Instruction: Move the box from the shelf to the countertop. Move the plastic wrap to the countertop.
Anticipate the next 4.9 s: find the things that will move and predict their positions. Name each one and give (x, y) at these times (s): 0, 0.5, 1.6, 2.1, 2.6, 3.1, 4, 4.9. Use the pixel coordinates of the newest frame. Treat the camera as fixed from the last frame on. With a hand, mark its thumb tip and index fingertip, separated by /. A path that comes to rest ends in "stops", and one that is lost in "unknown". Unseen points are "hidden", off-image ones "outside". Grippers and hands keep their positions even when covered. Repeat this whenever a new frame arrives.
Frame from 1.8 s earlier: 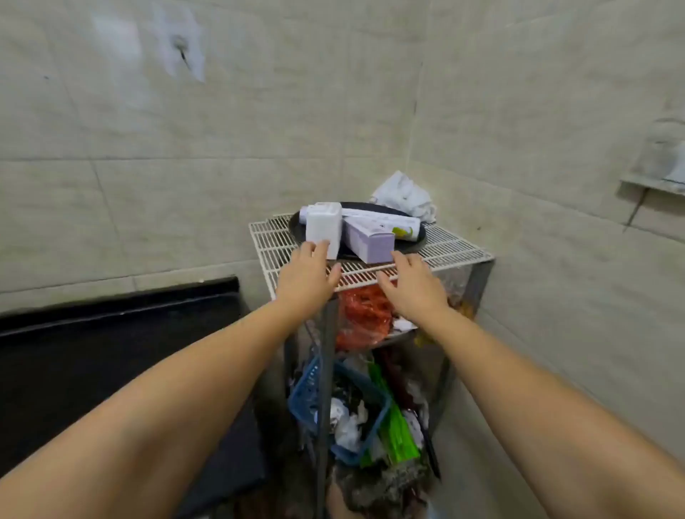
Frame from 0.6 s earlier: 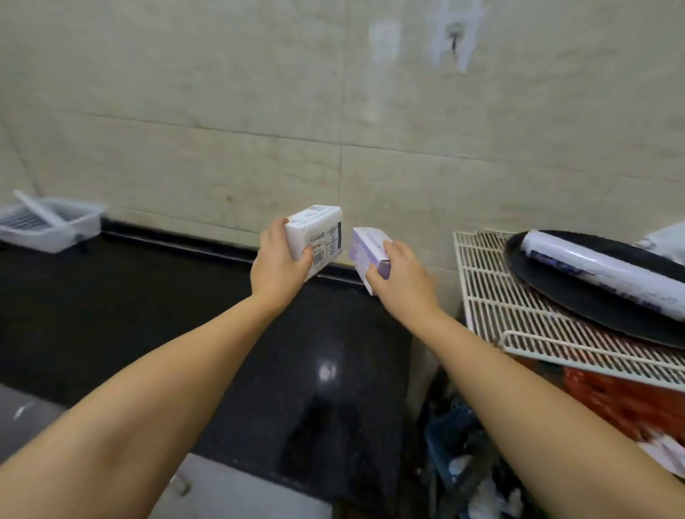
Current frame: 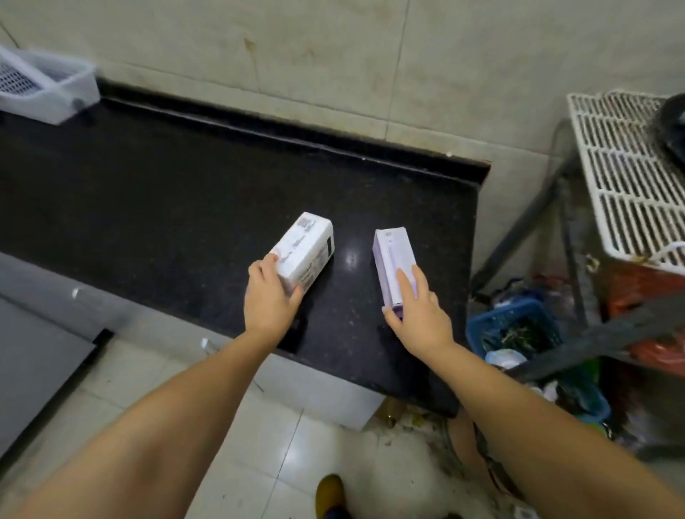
white tissue box: (303, 251) (323, 252) (323, 252) (323, 252) (323, 252) (323, 252) hidden hidden
purple and white carton: (395, 268) (420, 282) (420, 282) (420, 282) (403, 268) (281, 202) outside (16, 139)
thick plastic wrap roll: outside outside outside outside (443, 239) (337, 169) (51, 160) (82, 142)
printed wrapping paper: outside outside outside outside (451, 242) (344, 171) (37, 159) (69, 137)
left hand: (299, 287)/(274, 258) (563, 132)/(569, 108) outside (400, 184)/(403, 189) (422, 269)/(370, 253) (275, 207)/(260, 202) outside (21, 157)/(31, 134)
right hand: (385, 304)/(400, 270) outside outside (479, 25)/(497, 32) (440, 251)/(461, 251) (331, 188)/(353, 183) (46, 160)/(92, 166) (86, 152)/(115, 155)

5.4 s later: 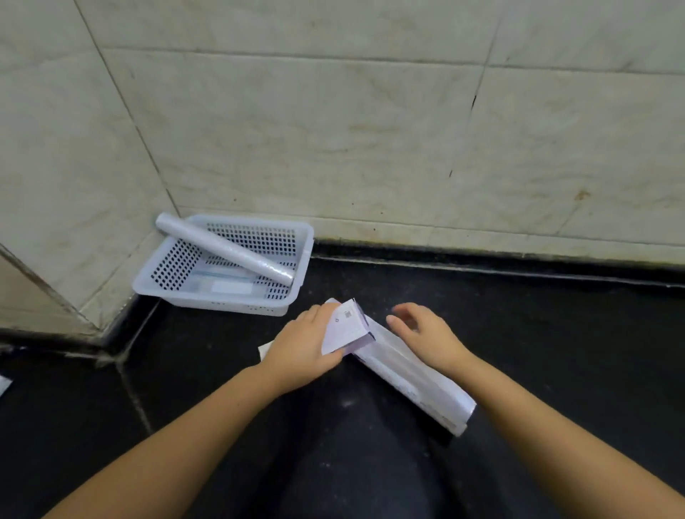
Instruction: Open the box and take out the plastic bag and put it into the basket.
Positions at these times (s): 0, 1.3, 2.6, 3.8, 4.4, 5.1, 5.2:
purple and white carton: (326, 334) (341, 299) (321, 270) (282, 274) (288, 402) stops
blue-striped clear plastic bags: hidden hidden hidden (405, 298) (353, 297) (167, 267) (155, 247)
left hand: (352, 344)/(344, 306) (356, 319)/(359, 265) (333, 297)/(366, 253) (296, 297)/(319, 249) (305, 306)/(310, 297) (215, 289)/(225, 278) (182, 272)/(185, 267)
right hand: (387, 317)/(391, 308) (377, 296)/(362, 266) (383, 272)/(386, 267) (397, 279)/(393, 278) (388, 280)/(378, 274) (235, 292)/(215, 266) (233, 263)/(220, 247)

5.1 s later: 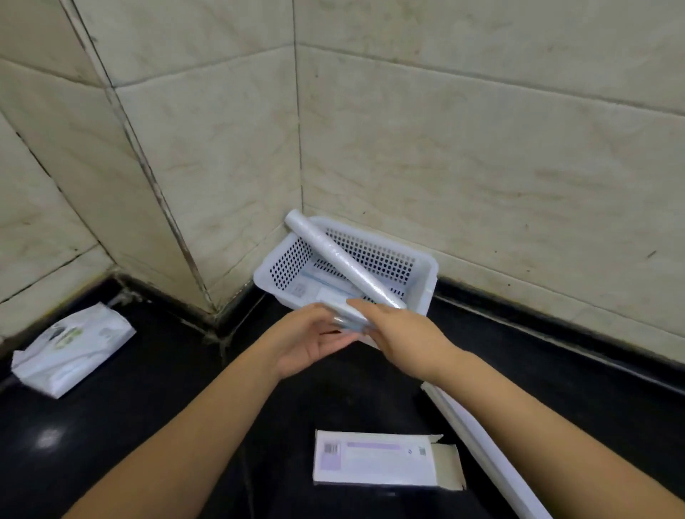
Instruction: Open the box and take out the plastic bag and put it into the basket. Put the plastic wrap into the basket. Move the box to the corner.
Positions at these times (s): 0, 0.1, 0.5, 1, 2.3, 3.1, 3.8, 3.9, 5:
thick plastic wrap roll: (490, 455) (490, 455) (500, 457) (513, 461) (327, 229) (330, 272) hidden hidden (332, 271)
blue-striped clear plastic bags: (348, 315) (335, 285) (319, 289) stops
left hand: (343, 316)/(351, 305) (308, 284)/(309, 277) (295, 325)/(295, 286) (424, 384)/(441, 363) (341, 328)/(331, 316) (390, 329)/(378, 306) outside outside outside
right hand: (362, 326)/(347, 290) (360, 289)/(349, 267) (313, 289)/(314, 300) (487, 389)/(477, 384) (354, 273)/(362, 238) (452, 305)/(460, 284) outside outside outside

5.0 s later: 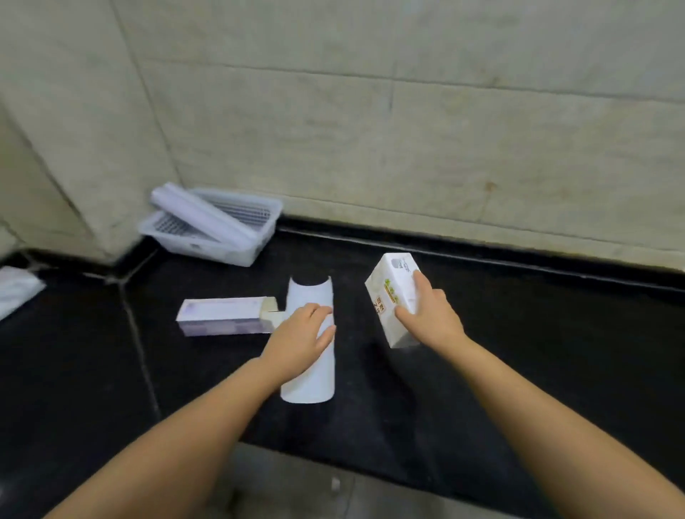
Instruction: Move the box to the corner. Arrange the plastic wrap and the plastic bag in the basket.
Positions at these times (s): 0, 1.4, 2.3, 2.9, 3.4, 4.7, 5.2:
white tissue box: (394, 297) (65, 330) (43, 343) (16, 297) stops
soft crumpled white tissue pack: (18, 289) outside (25, 317) outside stops
folded white plastic bags: hidden hidden hidden hidden hidden (215, 210) (204, 198)
left hand: (333, 325)/(332, 307) outside outside outside (86, 243)/(111, 245) (197, 234)/(207, 233) (196, 249)/(200, 251)
right hand: (397, 306)/(415, 270) (70, 305)/(82, 297) (47, 296)/(54, 305) (20, 253)/(34, 268) (180, 224)/(175, 230) (240, 219)/(237, 217) (232, 209)/(229, 207)

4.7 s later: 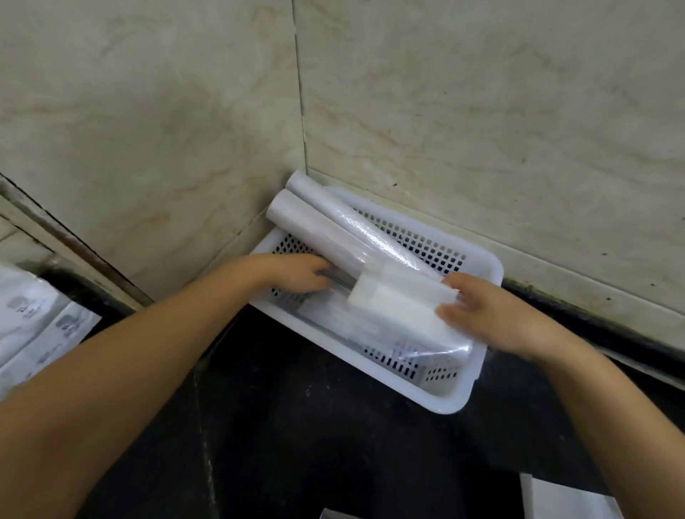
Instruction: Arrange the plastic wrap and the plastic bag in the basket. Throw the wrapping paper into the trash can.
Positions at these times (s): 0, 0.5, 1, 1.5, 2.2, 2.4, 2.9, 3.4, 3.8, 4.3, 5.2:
purple and white carton: (337, 515) (337, 515) (337, 515) (337, 515) (337, 515) (337, 515) (337, 515) outside outside outside hidden
thick plastic wrap roll: (348, 253) (348, 253) (348, 253) (352, 252) (376, 197) (362, 226) (373, 242) (373, 242) (373, 242) (373, 242) hidden
printed wrapping paper: (567, 501) (567, 501) (567, 501) (567, 501) (567, 501) (567, 501) (567, 501) outside (528, 482) outside hidden
blue-striped clear plastic bags: (332, 307) (347, 315) hidden hidden hidden hidden hidden hidden hidden hidden hidden
thin plastic wrap roll: (364, 227) (364, 227) (364, 227) (364, 227) (362, 258) (360, 262) (354, 268) (354, 268) (354, 268) (354, 268) hidden
folded white plastic bags: (401, 304) (383, 271) (342, 315) (355, 324) (354, 333) (354, 333) (354, 333) (354, 333) (354, 333) hidden hidden
left hand: (329, 287)/(339, 275) (326, 319)/(330, 321) (320, 301)/(319, 309) (334, 315)/(355, 288) (355, 275)/(371, 249) (345, 284)/(365, 255) (353, 319)/(379, 277) outside outside outside unknown
right hand: (434, 306)/(425, 298) (418, 278)/(416, 278) (361, 323)/(347, 314) (366, 286)/(373, 244) (398, 236)/(400, 204) (382, 253)/(379, 230) (466, 284)/(459, 246) outside outside unknown

